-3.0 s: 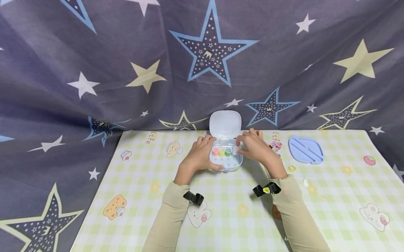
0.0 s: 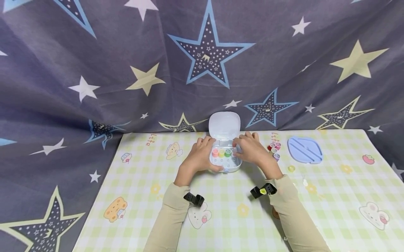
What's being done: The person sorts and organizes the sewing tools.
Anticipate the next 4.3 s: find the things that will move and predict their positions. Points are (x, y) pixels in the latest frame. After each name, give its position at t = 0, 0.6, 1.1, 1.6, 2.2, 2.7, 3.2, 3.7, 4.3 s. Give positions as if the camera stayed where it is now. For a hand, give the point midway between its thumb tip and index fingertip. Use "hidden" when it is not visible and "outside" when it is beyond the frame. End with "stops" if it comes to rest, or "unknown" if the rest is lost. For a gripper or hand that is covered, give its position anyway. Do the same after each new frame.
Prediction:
purple thread spool: (276, 156) (276, 156) (276, 156) (275, 158) (275, 158) (275, 157) (274, 157) (262, 154) (240, 148)
right hand: (228, 150) (240, 132) (261, 139) (270, 152) (269, 153) (270, 153) (269, 154) (260, 150) (237, 146)

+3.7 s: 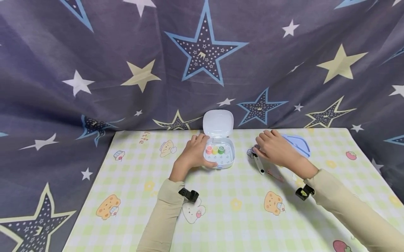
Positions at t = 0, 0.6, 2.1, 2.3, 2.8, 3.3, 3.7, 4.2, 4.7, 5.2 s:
purple thread spool: (255, 150) (234, 145) (210, 154) stops
right hand: (252, 147) (230, 143) (205, 152) stops

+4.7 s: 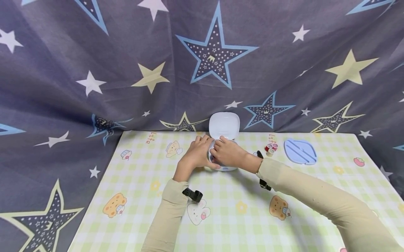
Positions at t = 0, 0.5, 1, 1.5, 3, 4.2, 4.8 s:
magenta thread spool: (275, 147) (275, 147) (275, 147) (275, 147) (275, 146) (279, 144) (266, 138)
right hand: (209, 155) (210, 154) (234, 136) (264, 135) (269, 144) (275, 142) (264, 138)

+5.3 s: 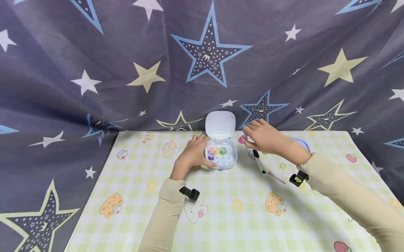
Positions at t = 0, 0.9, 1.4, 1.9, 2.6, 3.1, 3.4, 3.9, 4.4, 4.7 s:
magenta thread spool: (242, 139) (224, 149) (220, 153) (218, 155) stops
right hand: (241, 138) (221, 148) (216, 152) (213, 154) (213, 154) (212, 153) (212, 154) (212, 153) (231, 138) (248, 135)

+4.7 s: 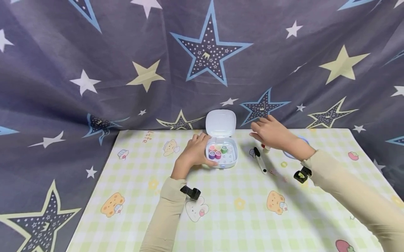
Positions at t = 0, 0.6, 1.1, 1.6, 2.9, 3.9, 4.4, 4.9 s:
beige thread spool: (266, 150) (266, 150) (267, 148) (267, 148) (264, 145) (238, 144) (229, 150) (227, 152)
right hand: (249, 134) (262, 143) (262, 146) (262, 147) (259, 143) (235, 143) (224, 149) (223, 152)

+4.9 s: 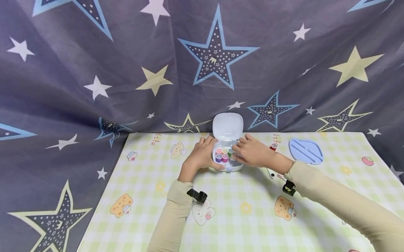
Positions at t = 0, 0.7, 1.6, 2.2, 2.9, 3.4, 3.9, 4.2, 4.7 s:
right hand: (230, 155) (227, 156) (226, 157) (226, 156) (229, 153) (255, 139) (268, 143) stops

